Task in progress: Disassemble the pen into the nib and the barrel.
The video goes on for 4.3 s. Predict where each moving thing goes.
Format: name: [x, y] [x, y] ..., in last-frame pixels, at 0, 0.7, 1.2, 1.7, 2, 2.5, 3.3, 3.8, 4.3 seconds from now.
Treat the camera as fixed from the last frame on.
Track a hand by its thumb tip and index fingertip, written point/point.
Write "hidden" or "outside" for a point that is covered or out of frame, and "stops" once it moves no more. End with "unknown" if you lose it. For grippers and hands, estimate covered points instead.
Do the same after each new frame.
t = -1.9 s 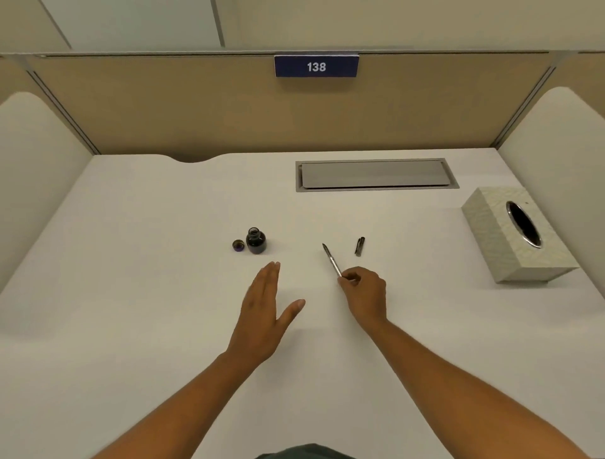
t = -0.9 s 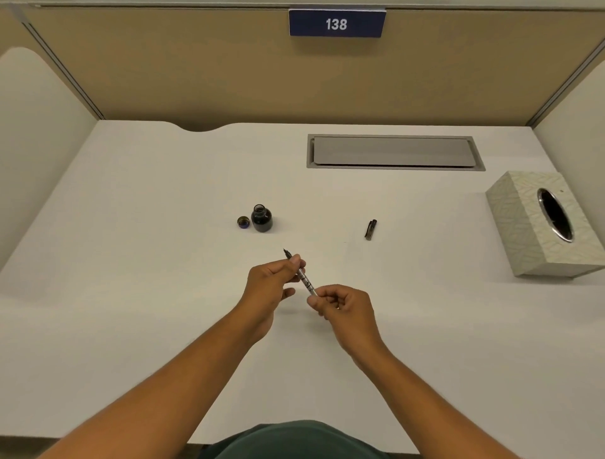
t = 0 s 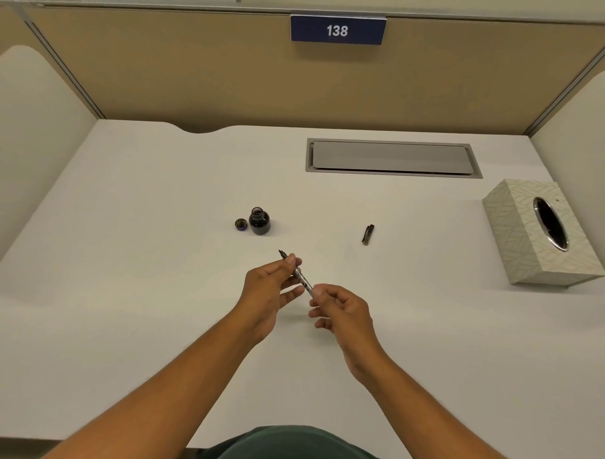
patterned silver pen barrel: [308, 287] [308, 290] [308, 295] [304, 294] [306, 297] [302, 294] [301, 297] [302, 300] [297, 295]
right hand: [317, 289]/[311, 292] [311, 298]/[310, 296] [317, 292]/[302, 305] [311, 299]/[301, 310] [313, 296]/[299, 309] [306, 301]/[300, 305] [308, 296]/[297, 308] [309, 296]/[293, 312] [301, 300]/[293, 307]

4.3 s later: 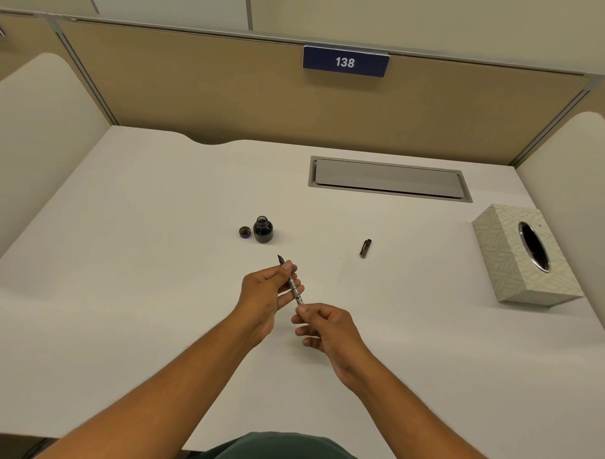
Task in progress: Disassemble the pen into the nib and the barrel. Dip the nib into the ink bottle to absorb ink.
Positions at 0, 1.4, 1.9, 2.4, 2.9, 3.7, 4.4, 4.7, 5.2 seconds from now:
black pen nib section with red-tipped converter: [287, 270] [266, 276] [261, 266] [267, 276] [263, 261] [257, 199] [262, 209] stops
patterned silver pen barrel: [299, 299] [311, 309] [316, 305] stops
left hand: [289, 265]/[297, 271] [257, 259]/[266, 263] [252, 262]/[252, 263] [260, 273]/[256, 272] [258, 270]/[254, 267] [261, 202]/[259, 200] [264, 217]/[263, 215] stops
right hand: [303, 304]/[295, 311] [312, 315]/[313, 315] [318, 309]/[318, 306] [318, 291]/[319, 291] [283, 250]/[278, 250] [260, 177]/[257, 179] [260, 193]/[265, 193] [259, 189]/[271, 195] [268, 197]/[273, 197]

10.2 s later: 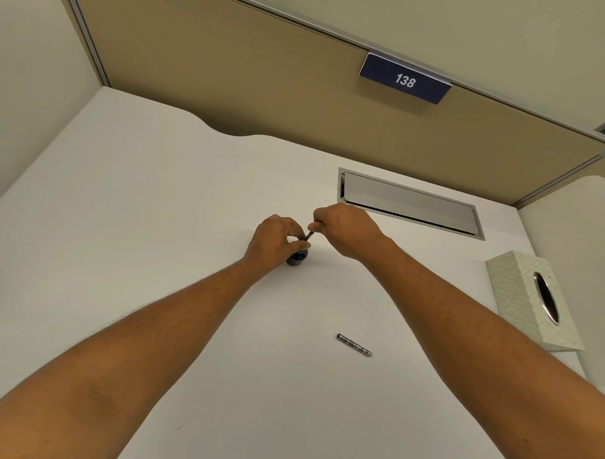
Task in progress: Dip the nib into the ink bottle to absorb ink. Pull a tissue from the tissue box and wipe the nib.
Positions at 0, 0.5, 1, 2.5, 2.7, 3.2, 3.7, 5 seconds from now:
black pen nib section with red-tipped converter: [308, 237] [308, 235] [297, 220] [496, 295] [496, 294] [506, 294] [507, 295] [521, 298]
left hand: [308, 242]/[302, 239] [308, 242]/[303, 240] [303, 224]/[299, 223] [505, 297]/[498, 295] [504, 295]/[499, 294] [513, 296]/[509, 296] [514, 297]/[510, 298] [528, 300]/[524, 299]
right hand: [312, 221]/[326, 229] [310, 221]/[326, 229] [354, 228]/[348, 242] [549, 303]/[540, 298] [541, 294]/[534, 292] [541, 293]/[538, 294] [542, 294]/[536, 290] [572, 304]/[585, 304]

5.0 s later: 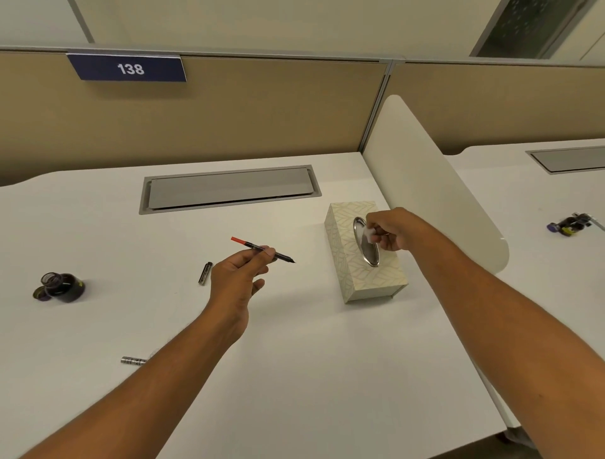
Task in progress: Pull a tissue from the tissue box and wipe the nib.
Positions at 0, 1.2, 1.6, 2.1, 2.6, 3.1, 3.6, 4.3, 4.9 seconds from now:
black pen nib section with red-tipped converter: [264, 250] [252, 253] [244, 244] [217, 256] [203, 256] [183, 258] [101, 266] [31, 282] [27, 285]
white tissue: [370, 235] [369, 233] [274, 263] [234, 298] [204, 307] [163, 314] [72, 325] outside outside
left hand: [270, 249]/[271, 249] [258, 253]/[259, 251] [250, 246]/[253, 244] [226, 260]/[229, 258] [214, 264]/[218, 260] [192, 265]/[196, 260] [106, 269]/[118, 266] [39, 288]/[55, 285] [36, 293]/[43, 285]
right hand: [371, 231]/[374, 227] [378, 219]/[379, 225] [309, 237]/[307, 239] [281, 255]/[265, 262] [237, 281]/[232, 273] [215, 280]/[214, 273] [179, 279]/[190, 266] [62, 306]/[80, 301] [51, 309]/[54, 302]

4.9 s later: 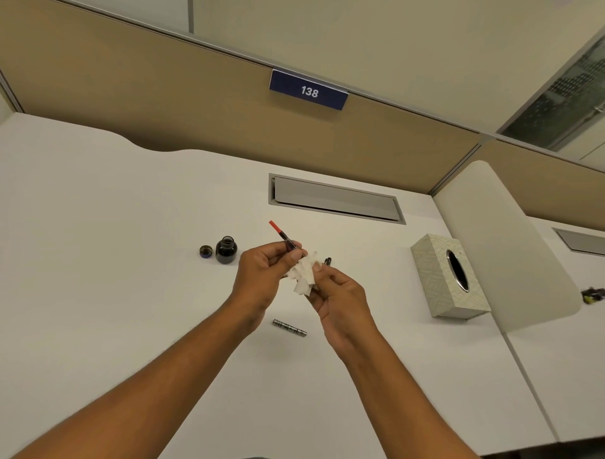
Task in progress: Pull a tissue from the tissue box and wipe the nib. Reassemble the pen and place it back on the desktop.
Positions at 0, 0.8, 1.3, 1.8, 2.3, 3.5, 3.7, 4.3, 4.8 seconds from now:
black pen nib section with red-tipped converter: [290, 244] [284, 239] [284, 245] [286, 242] [288, 240] [289, 272] [277, 285] [290, 299] [291, 302]
patterned silver pen barrel: [289, 327] [289, 327] [289, 327] [289, 327] [289, 327] [289, 327] [290, 327] [328, 268] [325, 275]
white tissue: [303, 273] [307, 274] [303, 273] [301, 277] [300, 281] [276, 311] stops
left hand: [297, 252]/[300, 247] [288, 243]/[291, 242] [291, 252]/[292, 251] [293, 252]/[294, 248] [290, 253]/[295, 248] [293, 277]/[295, 274] [278, 288]/[281, 285] [291, 306]/[283, 303] [292, 308]/[288, 305]
right hand: [314, 266]/[305, 261] [318, 270]/[314, 267] [303, 274]/[310, 263] [303, 272]/[300, 266] [302, 274]/[297, 268] [300, 322]/[302, 313] [295, 331]/[297, 322] [331, 274]/[331, 269] [330, 279]/[328, 272]

